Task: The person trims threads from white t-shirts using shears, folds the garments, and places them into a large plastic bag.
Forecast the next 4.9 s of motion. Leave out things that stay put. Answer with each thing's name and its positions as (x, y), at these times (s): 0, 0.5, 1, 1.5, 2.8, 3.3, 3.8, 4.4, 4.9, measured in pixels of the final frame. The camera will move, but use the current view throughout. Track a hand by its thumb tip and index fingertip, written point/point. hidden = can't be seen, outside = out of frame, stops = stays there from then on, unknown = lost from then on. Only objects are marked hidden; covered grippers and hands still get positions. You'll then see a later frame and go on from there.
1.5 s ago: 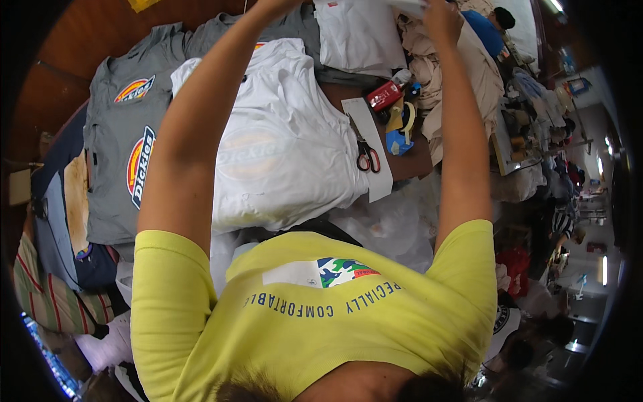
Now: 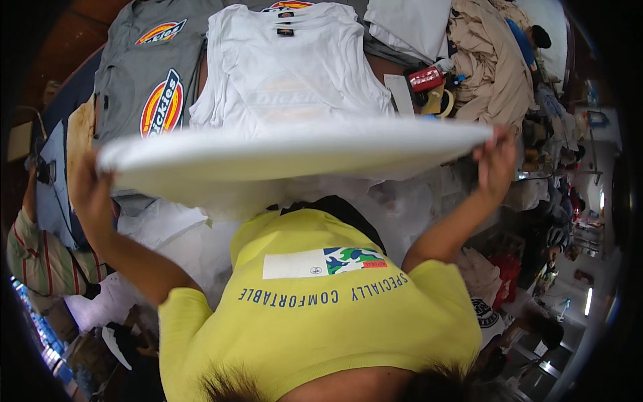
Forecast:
white t-shirt: (291, 153) (295, 82) (295, 87) (294, 97) (289, 99) (287, 75) (290, 73) (294, 71) (296, 72)
left hand: (107, 168)/(105, 155) (209, 90)/(201, 75) (214, 152)/(206, 157) (185, 154)/(183, 158) (196, 162)/(196, 150) (191, 127)/(181, 117) (290, 149)/(286, 121) (288, 136)/(285, 120) (269, 137)/(266, 122)
right hand: (490, 139)/(496, 132) (363, 105)/(367, 91) (397, 149)/(401, 138) (387, 147)/(395, 138) (395, 148)/(389, 137) (392, 112)/(390, 103) (305, 137)/(299, 122) (331, 133)/(334, 116) (358, 143)/(362, 126)

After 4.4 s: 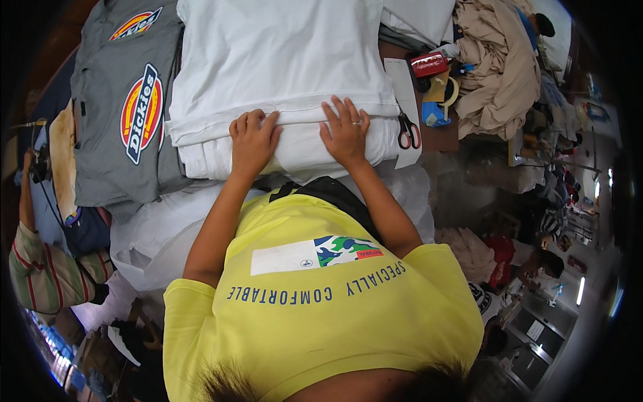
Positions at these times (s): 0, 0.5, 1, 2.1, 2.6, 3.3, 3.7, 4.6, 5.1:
white t-shirt: (281, 58) (284, 59) (275, 63) (280, 51) (294, 20) (281, 43) (282, 43) (279, 51) (278, 51)
black-handled shears: (405, 125) (405, 125) (405, 125) (405, 125) (405, 125) (411, 132) (371, 162) (358, 163) (353, 155)
left hand: (278, 130)/(274, 113) (257, 133)/(253, 117) (194, 153)/(179, 147) (221, 147)/(221, 138) (321, 126)/(314, 129) (322, 147)/(312, 142) (328, 142)/(318, 112) (333, 147)/(324, 122) (331, 145)/(319, 115)
right hand: (325, 123)/(327, 105) (354, 132)/(359, 114) (358, 127)/(360, 113) (378, 70)/(381, 71) (271, 25)/(264, 7) (405, 145)/(417, 131) (363, 171)/(372, 152) (347, 184)/(360, 156) (344, 179)/(358, 149)

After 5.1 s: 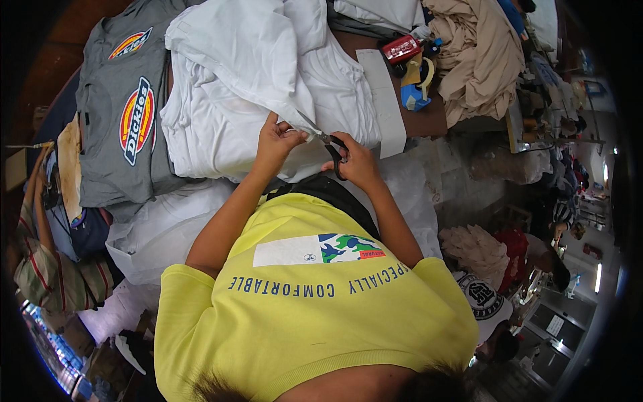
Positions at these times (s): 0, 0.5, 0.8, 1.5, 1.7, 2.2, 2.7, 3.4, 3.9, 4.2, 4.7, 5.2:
white t-shirt: (246, 52) (246, 51) (246, 49) (243, 43) (244, 43) (242, 43) stops
black-handled shears: (327, 141) (323, 138) (327, 139) (323, 132) (317, 127) (317, 125) (315, 126) (316, 127) (314, 125) (324, 131) (306, 120) (298, 113)
left hand: (304, 134)/(291, 107) (299, 129)/(286, 104) (298, 125)/(284, 99) (293, 119)/(279, 92) (295, 119)/(280, 93) (291, 115)/(276, 87) (294, 116)/(279, 90) (290, 114)/(277, 87) (291, 116)/(279, 88) (290, 115)/(278, 88) (272, 105)/(272, 92) (278, 108)/(268, 83)
right hand: (323, 168)/(335, 137) (319, 165)/(332, 133) (321, 165)/(335, 138) (316, 159)/(331, 130) (312, 156)/(327, 125) (312, 153)/(328, 126) (313, 153)/(326, 130) (311, 156)/(326, 125) (308, 154)/(323, 126) (311, 150)/(322, 127) (301, 151)/(317, 121) (295, 147)/(312, 114)

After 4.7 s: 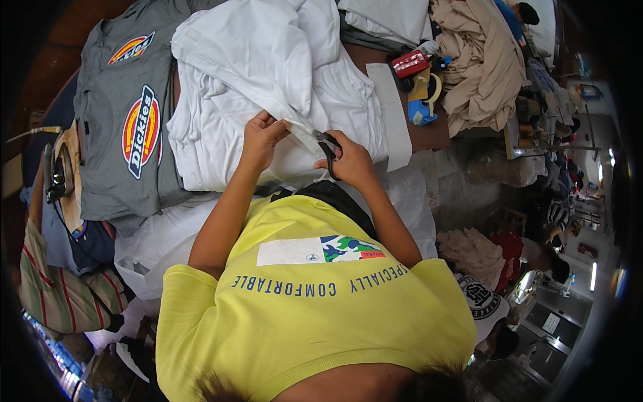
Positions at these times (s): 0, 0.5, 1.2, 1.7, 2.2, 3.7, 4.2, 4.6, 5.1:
white t-shirt: (255, 54) (253, 52) (254, 47) (252, 44) (253, 44) (255, 37) stops
black-handled shears: (321, 139) (316, 133) (314, 129) (311, 125) (309, 123) (303, 115) (297, 106) stops
left hand: (286, 121)/(285, 107) (292, 126)/(281, 98) (287, 118)/(273, 89) (282, 112)/(265, 83) (276, 107)/(255, 81) (271, 101)/(256, 71) (267, 97)/(251, 70) (259, 92)/(242, 66) (251, 83)/(233, 61)
right hand: (314, 168)/(329, 137) (309, 165)/(325, 131) (308, 160)/(324, 130) (305, 157)/(322, 126) (302, 152)/(320, 123) (297, 143)/(314, 118) (292, 137)/(309, 106) (290, 135)/(306, 102) (290, 128)/(305, 105)

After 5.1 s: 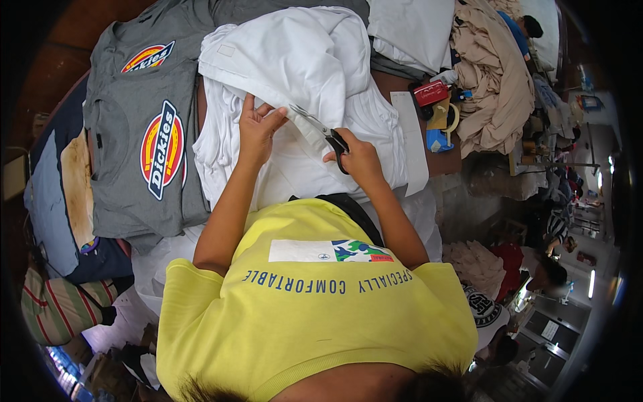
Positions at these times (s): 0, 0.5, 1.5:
black-handled shears: (327, 133) (317, 124) (296, 110)
left hand: (287, 113)/(266, 85) (282, 109)/(260, 81) (271, 104)/(246, 74)
right hand: (323, 158)/(337, 135) (314, 151)/(328, 127) (296, 141)/(311, 110)

